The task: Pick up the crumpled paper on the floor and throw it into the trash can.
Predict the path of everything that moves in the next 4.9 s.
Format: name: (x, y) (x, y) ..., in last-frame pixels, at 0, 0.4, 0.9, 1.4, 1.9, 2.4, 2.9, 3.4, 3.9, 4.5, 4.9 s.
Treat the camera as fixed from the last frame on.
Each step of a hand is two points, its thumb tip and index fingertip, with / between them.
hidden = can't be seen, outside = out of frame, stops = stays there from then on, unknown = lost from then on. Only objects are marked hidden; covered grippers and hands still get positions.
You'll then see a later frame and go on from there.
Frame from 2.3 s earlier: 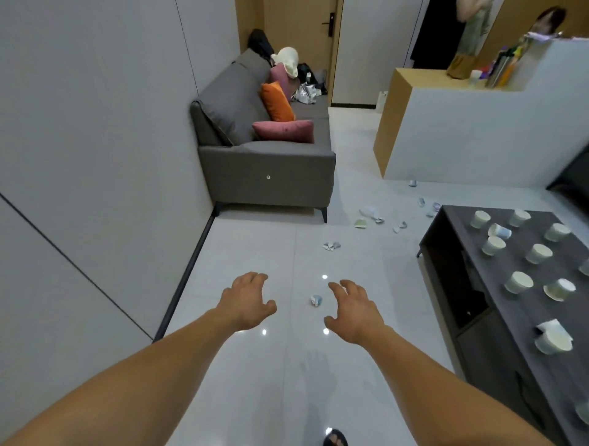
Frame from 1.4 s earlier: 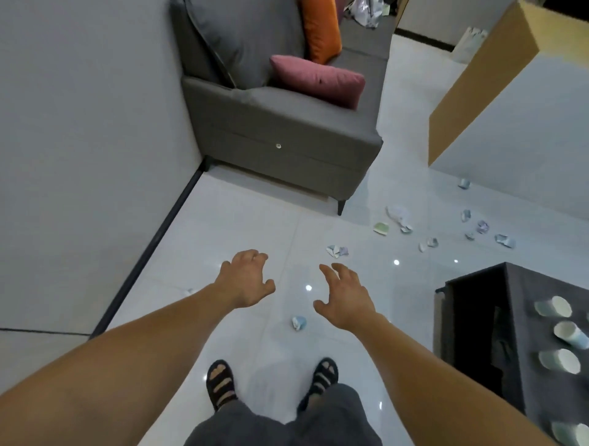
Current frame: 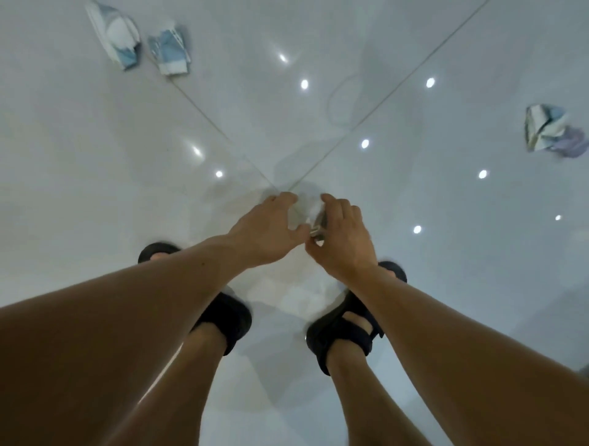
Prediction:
crumpled blue and white paper cup: (318, 227) (127, 131) (10, 129) (43, 145) hidden hidden hidden hidden hidden hidden hidden
crumpled blue and white paper cup: (169, 51) (169, 51) (169, 51) (153, 86) hidden hidden hidden hidden hidden hidden hidden
left hand: (310, 223)/(299, 192) (109, 106)/(125, 118) outside/(1, 109) (22, 138)/(33, 133) unknown
right hand: (308, 237)/(321, 197) (130, 184)/(146, 70) (130, 71)/outside (152, 81)/(164, 73) unknown

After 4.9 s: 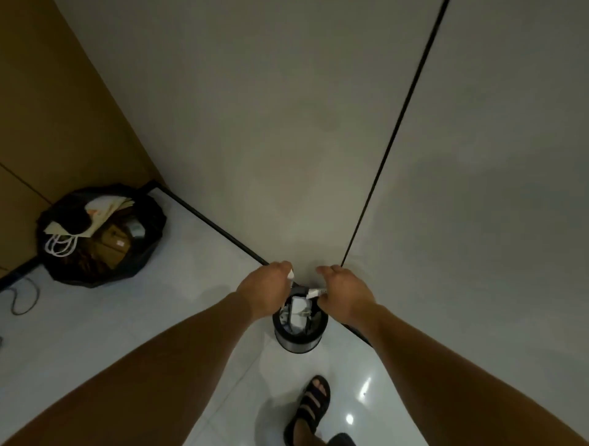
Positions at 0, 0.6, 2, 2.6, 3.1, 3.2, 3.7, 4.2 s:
crumpled blue and white paper cup: (291, 276) (293, 311) hidden hidden hidden hidden hidden hidden
crumpled blue and white paper cup: (316, 293) (304, 322) hidden hidden hidden hidden hidden hidden
left hand: (286, 277)/(286, 275) (289, 312)/(293, 305) outside unknown
right hand: (321, 294)/(318, 265) (305, 323)/(308, 314) outside unknown

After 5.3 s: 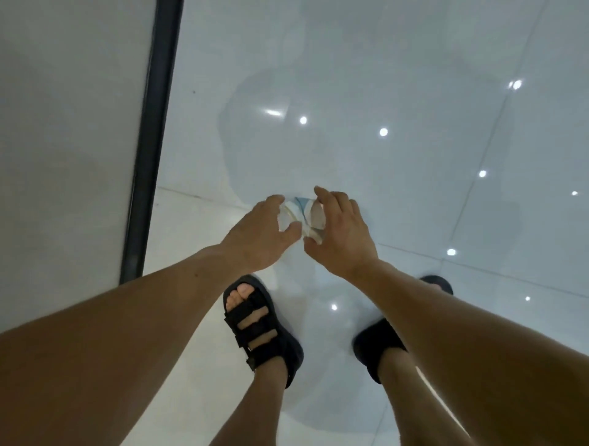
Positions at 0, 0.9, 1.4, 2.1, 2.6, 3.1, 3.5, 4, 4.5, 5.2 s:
crumpled blue and white paper cup: (303, 215) outside outside outside hidden hidden hidden hidden hidden hidden
left hand: (301, 222)/(284, 194) outside outside outside unknown
right hand: (306, 239)/(318, 189) outside outside outside unknown

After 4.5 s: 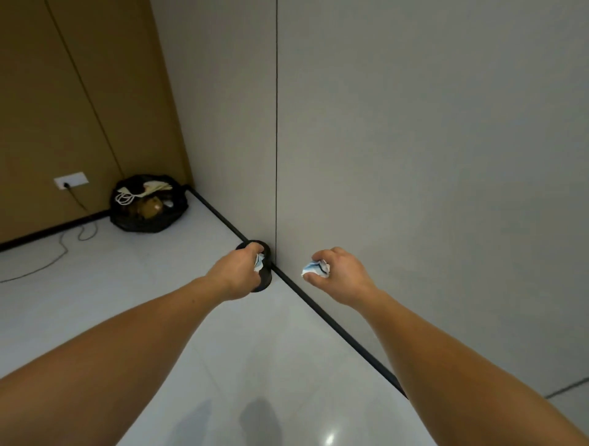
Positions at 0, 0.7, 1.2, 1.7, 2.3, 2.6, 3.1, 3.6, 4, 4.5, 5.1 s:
crumpled blue and white paper cup: (259, 262) (205, 187) (226, 183) (243, 223) hidden hidden hidden hidden hidden hidden hidden
crumpled blue and white paper cup: (316, 269) (239, 190) (247, 187) (251, 226) hidden hidden hidden hidden hidden hidden hidden
left hand: (255, 273)/(259, 246) (203, 193)/(206, 177) (224, 186)/(227, 177) (241, 224)/(242, 220) (241, 233)/(239, 229) (245, 202)/(246, 199) (266, 193)/(276, 188) (308, 250)/(335, 246) (378, 362)/(431, 370) outside unknown
right hand: (305, 274)/(312, 258) (233, 193)/(240, 185) (242, 189)/(248, 185) (248, 227)/(252, 228) (252, 239)/(260, 237) (252, 208)/(264, 206) (276, 205)/(294, 207) (302, 282)/(334, 298) (335, 429)/outside outside unknown

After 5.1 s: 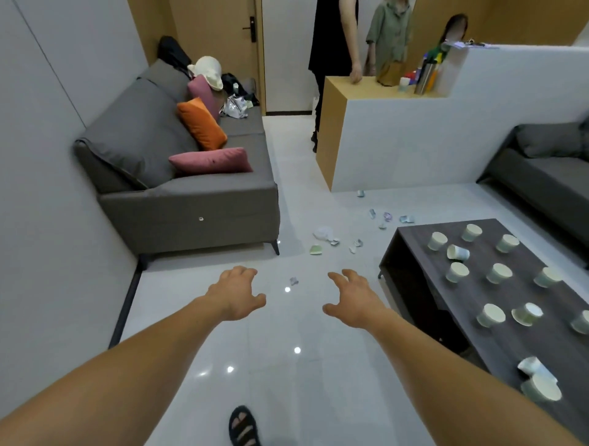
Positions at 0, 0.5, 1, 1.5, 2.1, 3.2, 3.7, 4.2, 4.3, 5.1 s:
crushed green paper cup: (316, 249) (316, 249) (316, 249) (316, 249) (316, 249) (296, 288) (296, 302) (283, 287) (288, 287) (371, 381)
crumpled purple paper: (294, 280) (294, 280) (294, 280) (294, 280) (294, 280) (294, 280) (299, 285) (282, 272) (283, 270) (314, 357)
left hand: (264, 294)/(253, 267) (296, 212)/(292, 200) (311, 185)/(302, 179) (307, 182)/(297, 182) (314, 247)/(305, 250) (299, 281)/(290, 285) (298, 295)/(288, 299) (287, 277)/(273, 287) (292, 276)/(278, 288) (366, 371)/(363, 419)
right hand: (324, 304)/(332, 270) (333, 232)/(342, 213) (341, 187)/(341, 176) (328, 185)/(325, 179) (325, 244)/(318, 237) (305, 276)/(292, 270) (300, 283)/(296, 286) (283, 269)/(279, 275) (283, 266)/(279, 273) (317, 352)/(313, 371)

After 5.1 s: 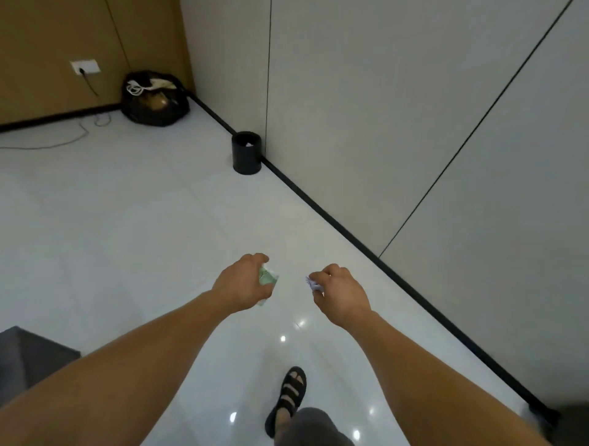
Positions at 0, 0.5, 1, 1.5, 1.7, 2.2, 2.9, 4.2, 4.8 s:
crushed green paper cup: (267, 278) (228, 140) (224, 95) (219, 61) (223, 55) (221, 51) (239, 100) hidden hidden
crumpled purple paper: (315, 285) (264, 156) (255, 113) (245, 83) (245, 73) (242, 70) (249, 110) hidden hidden
left hand: (272, 286)/(266, 256) (231, 154)/(221, 136) (227, 110)/(220, 97) (223, 77)/(218, 67) (226, 69)/(220, 62) (225, 62)/(220, 58) (240, 101)/(239, 101) (245, 74)/(253, 72) (258, 82)/(275, 82)
right hand: (315, 283)/(310, 275) (266, 151)/(260, 150) (256, 109)/(252, 109) (246, 78)/(243, 80) (246, 69)/(243, 69) (241, 66)/(240, 67) (248, 107)/(249, 108) (248, 77)/(259, 78) (250, 94)/(266, 98)

